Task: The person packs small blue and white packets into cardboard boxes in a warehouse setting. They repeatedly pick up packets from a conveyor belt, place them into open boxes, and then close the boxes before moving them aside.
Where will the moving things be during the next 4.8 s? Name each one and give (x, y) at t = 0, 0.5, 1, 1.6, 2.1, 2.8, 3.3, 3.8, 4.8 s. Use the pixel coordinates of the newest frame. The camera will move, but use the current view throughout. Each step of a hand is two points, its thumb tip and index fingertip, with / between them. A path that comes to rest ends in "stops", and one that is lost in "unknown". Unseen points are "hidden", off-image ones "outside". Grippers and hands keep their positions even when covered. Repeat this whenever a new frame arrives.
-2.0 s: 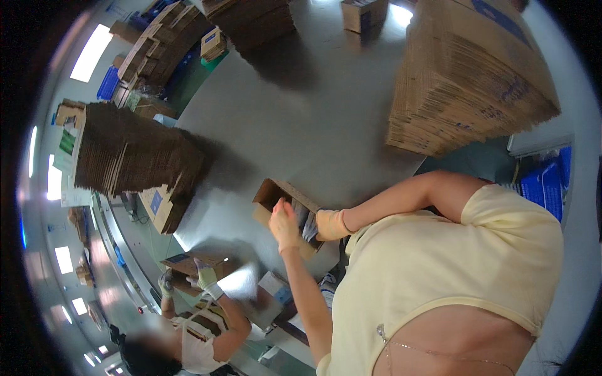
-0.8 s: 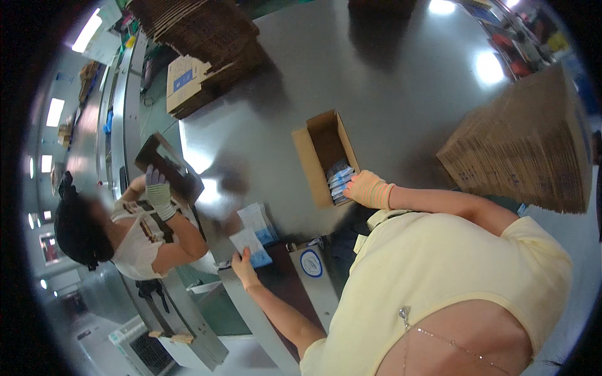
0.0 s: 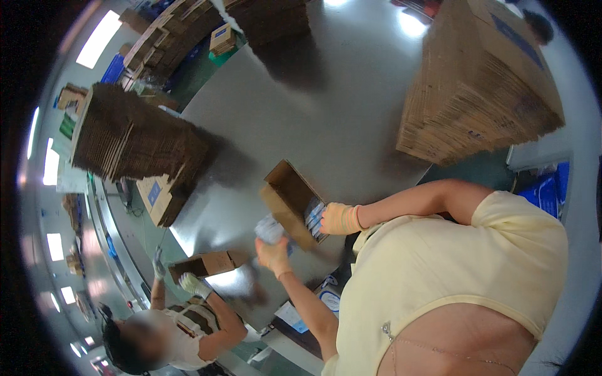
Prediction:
brown cardboard box: (295, 205) (296, 201) (298, 201) (293, 201) (303, 195) (301, 197) (295, 201) (295, 199) (310, 132)
bunch of blue and white packets: (315, 219) (313, 224) (314, 220) (317, 212) (322, 217) (320, 218) (316, 215) (309, 215) (318, 150)
bunch of blue and white packets: (272, 232) (294, 194) (294, 188) (303, 199) (303, 198) (303, 198) (303, 198) (303, 198) (318, 130)
bunch of blue and white packets: hidden hidden hidden (272, 292) (272, 292) (271, 293) (284, 231) (283, 183) (322, 106)
left hand: (280, 237)/(264, 236) (307, 209)/(281, 198) (296, 209)/(280, 196) (305, 211)/(295, 199) (284, 318)/(275, 320) (269, 293)/(267, 291) (292, 233)/(278, 227) (286, 196)/(258, 191) (281, 234)/(271, 227)
right hand: (336, 227)/(328, 225) (330, 230)/(327, 228) (332, 229)/(326, 229) (334, 225)/(329, 225) (340, 220)/(334, 219) (340, 221)/(334, 221) (338, 225)/(333, 223) (331, 228)/(326, 227) (325, 167)/(331, 164)

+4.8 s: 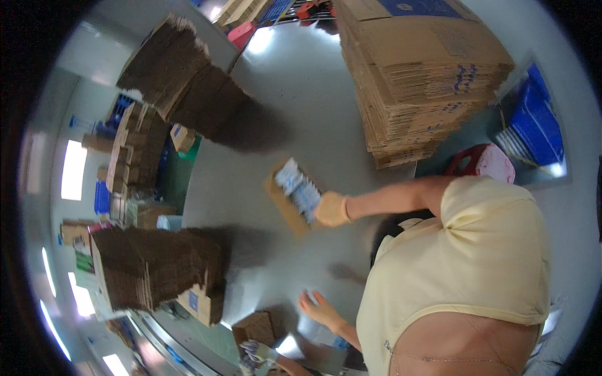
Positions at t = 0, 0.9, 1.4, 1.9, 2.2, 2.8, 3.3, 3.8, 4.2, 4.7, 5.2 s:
brown cardboard box: (294, 196) hidden hidden hidden hidden (301, 26) stops
brown cardboard box: hidden (429, 10) (454, 23) (449, 21) (307, 10) (328, 262) (323, 256) (330, 241) (324, 263) (325, 261) (325, 256)
left hand: (314, 292)/(303, 290) (373, 27)/(338, 21) (322, 77)/(291, 54) (387, 31)/(335, 23) (217, 128)/(228, 106) (312, 298)/(305, 296) (328, 266)/(318, 264) (335, 264)/(338, 257) (324, 270)/(323, 276) (328, 278)/(323, 284) (337, 263)/(314, 267)
right hand: (324, 219)/(327, 213) (456, 32)/(479, 34) (377, 111)/(389, 91) (464, 42)/(483, 39) (398, 96)/(428, 31) (364, 249)/(349, 248) (347, 238)/(326, 234) (373, 241)/(367, 239) (371, 266)/(369, 264) (371, 259)/(359, 256) (367, 252)/(366, 249)

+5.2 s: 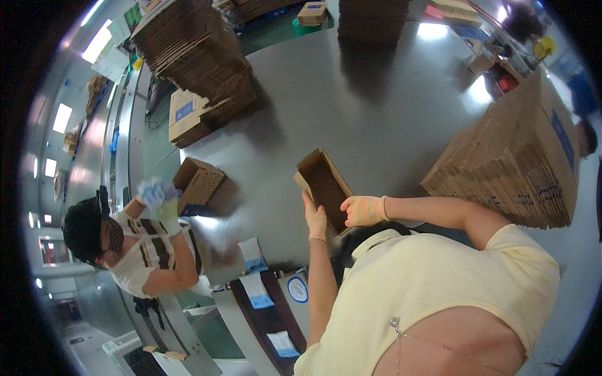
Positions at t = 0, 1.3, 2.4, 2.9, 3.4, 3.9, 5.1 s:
brown cardboard box: (325, 191) (320, 203) (320, 201) (319, 203) (321, 203) (318, 204) (312, 197)
bunch of blue and white packets: hidden hidden hidden (251, 259) (251, 259) (251, 259) (260, 237)
left hand: (323, 207)/(303, 190) (313, 280)/(305, 268) (312, 278)/(304, 265) (313, 277)/(304, 265) (313, 279)/(305, 267) (311, 283)/(301, 271) (266, 246)/(255, 241)
right hand: (354, 224)/(356, 222) (352, 230)/(352, 230) (352, 230)/(350, 229) (349, 230)/(349, 230) (350, 230)/(350, 231) (349, 232)/(348, 231) (344, 230)/(344, 230)

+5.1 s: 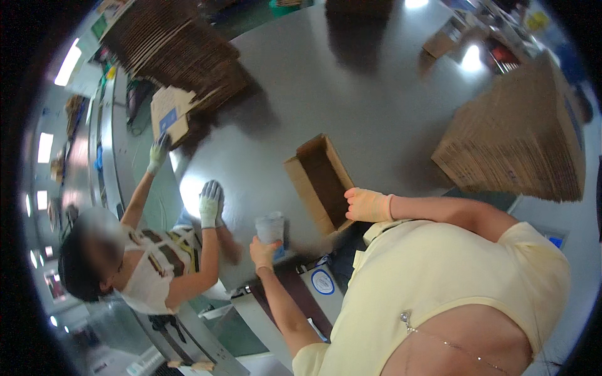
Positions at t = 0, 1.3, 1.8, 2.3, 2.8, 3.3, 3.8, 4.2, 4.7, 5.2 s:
brown cardboard box: (322, 184) (320, 182) (315, 188) (316, 195) (321, 179) (322, 178) (317, 178) (313, 180) (306, 180) (322, 176)
bunch of blue and white packets: (271, 234) (333, 182) (339, 216) (338, 212) (337, 207) stops
bunch of blue and white packets: hidden (263, 251) (263, 251) (263, 251) (263, 251) (262, 249) (290, 203) (312, 173) (321, 173) (328, 174)
left hand: (278, 242)/(265, 238) (334, 199)/(317, 178) (337, 187)/(333, 193) (339, 191)/(335, 195) (289, 289)/(282, 284) (259, 253)/(254, 249) (292, 205)/(282, 198) (320, 183)/(302, 163) (327, 172)/(320, 173) (295, 287)/(286, 282)
right hand: (359, 214)/(359, 214) (354, 215)/(353, 214) (350, 221)/(349, 218) (357, 219)/(358, 218) (355, 211)/(352, 211) (354, 212)/(353, 211) (348, 216)/(346, 214) (340, 217)/(341, 215) (342, 218)/(337, 216) (352, 208)/(349, 208)

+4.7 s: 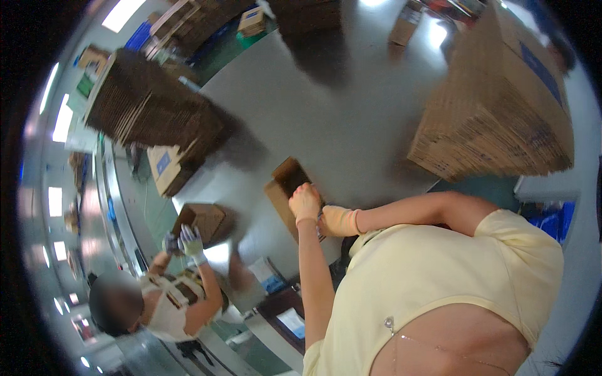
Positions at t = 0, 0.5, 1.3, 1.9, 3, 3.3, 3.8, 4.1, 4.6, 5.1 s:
brown cardboard box: (294, 199) (314, 186) (314, 187) (303, 190) (304, 172) (381, 74) (404, 49) (418, 35) (441, 12) (441, 12)
brown cardboard box: hidden hidden hidden hidden (546, 91) (546, 91) (546, 91) (544, 82) (344, 27) (304, 191)
bunch of blue and white packets: (320, 216) (324, 214) (323, 213) (319, 212) (315, 191) (396, 78) hidden hidden hidden hidden
bunch of blue and white packets: (305, 192) (315, 190) (315, 190) (315, 190) (311, 171) (400, 68) hidden hidden hidden hidden
bunch of blue and white packets: (267, 275) (267, 275) (266, 269) (289, 218) (311, 147) (412, 57) hidden hidden hidden hidden
left hand: (312, 189)/(307, 191) (297, 297)/(287, 293) (269, 267)/(265, 269) (292, 226)/(283, 220) (291, 177)/(284, 167) (292, 222)/(289, 214) (438, 67)/(433, 46) (518, 68)/(492, 35) (279, 106)/(280, 84) (291, 232)/(289, 227)
right hand: (332, 230)/(328, 229) (339, 220)/(337, 220) (339, 221)/(337, 220) (337, 222)/(337, 221) (321, 208)/(329, 207) (388, 94)/(390, 92) (579, 146)/(593, 145) (557, 123)/(573, 137) (410, 111)/(440, 70) (345, 209)/(330, 197)

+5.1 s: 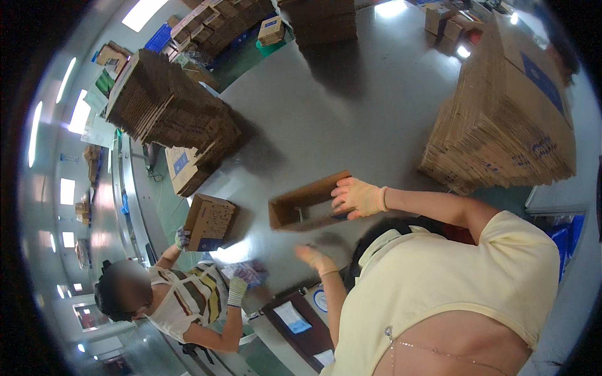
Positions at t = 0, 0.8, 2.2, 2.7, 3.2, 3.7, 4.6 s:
brown cardboard box: (310, 202) (316, 216) (313, 212) (319, 203) (317, 207) (317, 206) (319, 203)
left hand: (298, 242)/(297, 237) (320, 228)/(314, 221) (308, 223)/(286, 223) (316, 226)/(305, 220) (331, 281)/(321, 274) stops
right hand: (350, 220)/(336, 208) (348, 214)/(337, 211) (356, 230)/(355, 229) (358, 230)/(357, 227) (354, 232)/(353, 229) (352, 232)/(352, 229) (356, 229)/(354, 224)

